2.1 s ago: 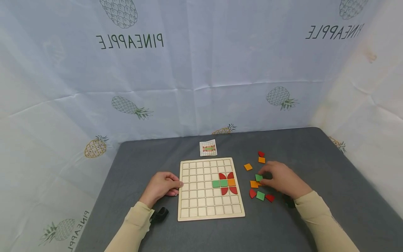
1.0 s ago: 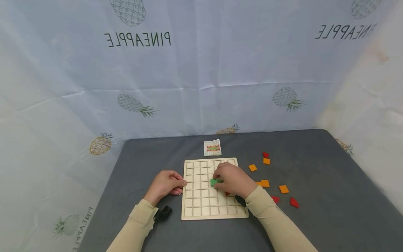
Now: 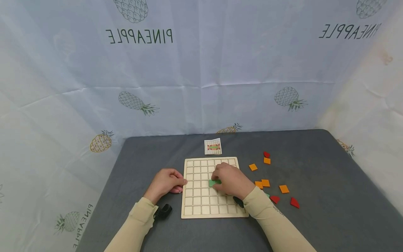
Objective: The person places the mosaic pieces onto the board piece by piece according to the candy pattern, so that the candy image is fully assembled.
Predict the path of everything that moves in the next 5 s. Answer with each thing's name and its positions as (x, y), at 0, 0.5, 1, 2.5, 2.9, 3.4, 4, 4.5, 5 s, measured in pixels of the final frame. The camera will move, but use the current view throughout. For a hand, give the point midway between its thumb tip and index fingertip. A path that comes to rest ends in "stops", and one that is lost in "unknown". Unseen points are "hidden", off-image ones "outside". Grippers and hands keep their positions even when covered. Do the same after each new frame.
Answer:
green square tile: (268, 196) (268, 196) (268, 196) (260, 190) (232, 182) (204, 183) stops
right hand: (213, 187) (214, 187) (244, 185) (261, 196) (233, 187) (204, 187) (204, 188) (204, 188) (230, 185)

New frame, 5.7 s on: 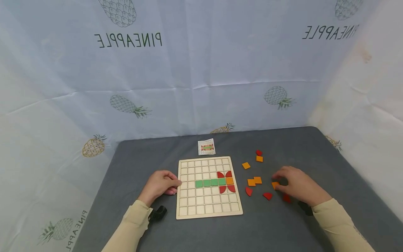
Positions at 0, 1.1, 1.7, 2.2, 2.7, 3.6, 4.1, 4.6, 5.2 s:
orange square tile: (276, 185) (248, 173) (216, 172) (214, 173) stops
orange square tile: (258, 180) hidden hidden hidden hidden hidden (257, 180) (259, 180) (244, 175)
right hand: (275, 188) (250, 179) (217, 176) (214, 178) (214, 178) (222, 173) (257, 180) (261, 184) (246, 181)

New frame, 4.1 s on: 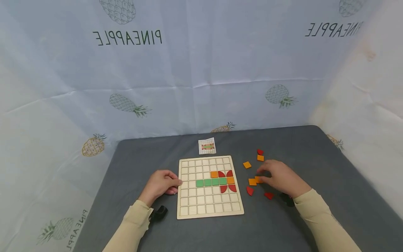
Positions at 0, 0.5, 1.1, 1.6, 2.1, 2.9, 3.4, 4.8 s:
orange square tile: (258, 179) (260, 179) (245, 175) (221, 181) (217, 188) stops
right hand: (258, 180) (262, 184) (247, 180) (223, 185) (219, 192) (218, 194) (227, 182) (264, 163)

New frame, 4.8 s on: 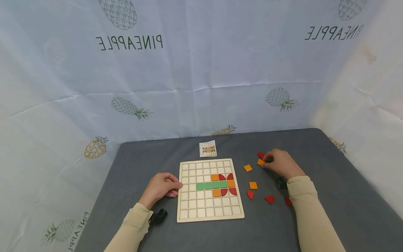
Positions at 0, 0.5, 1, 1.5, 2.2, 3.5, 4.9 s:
orange square tile: (261, 162) (261, 163) (258, 163) (222, 170) (207, 177) stops
right hand: (264, 166) (264, 166) (260, 166) (224, 173) (208, 180) (246, 166) (246, 172)

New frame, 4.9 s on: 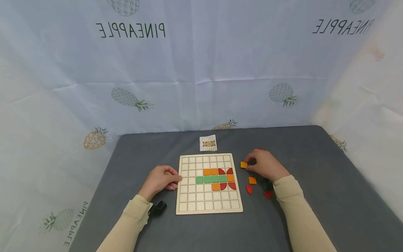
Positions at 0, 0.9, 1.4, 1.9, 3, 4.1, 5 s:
orange square tile: (244, 165) (210, 185) (208, 187) stops
red quarter-circle tile: (249, 189) hidden hidden hidden (249, 189) (215, 173) (199, 172)
right hand: (246, 168) (212, 189) (209, 191) (210, 190) (250, 188) (215, 177) (200, 175)

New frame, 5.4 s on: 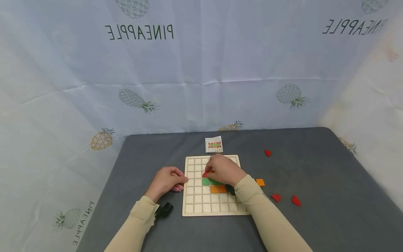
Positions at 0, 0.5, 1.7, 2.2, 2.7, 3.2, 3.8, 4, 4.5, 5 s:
red quarter-circle tile: (268, 153) (268, 153) (269, 151) (268, 154) (252, 165) (216, 179) (205, 190) stops
right hand: (206, 177) (205, 176) (267, 155) (271, 158) (254, 169) (218, 184) (207, 193) stops

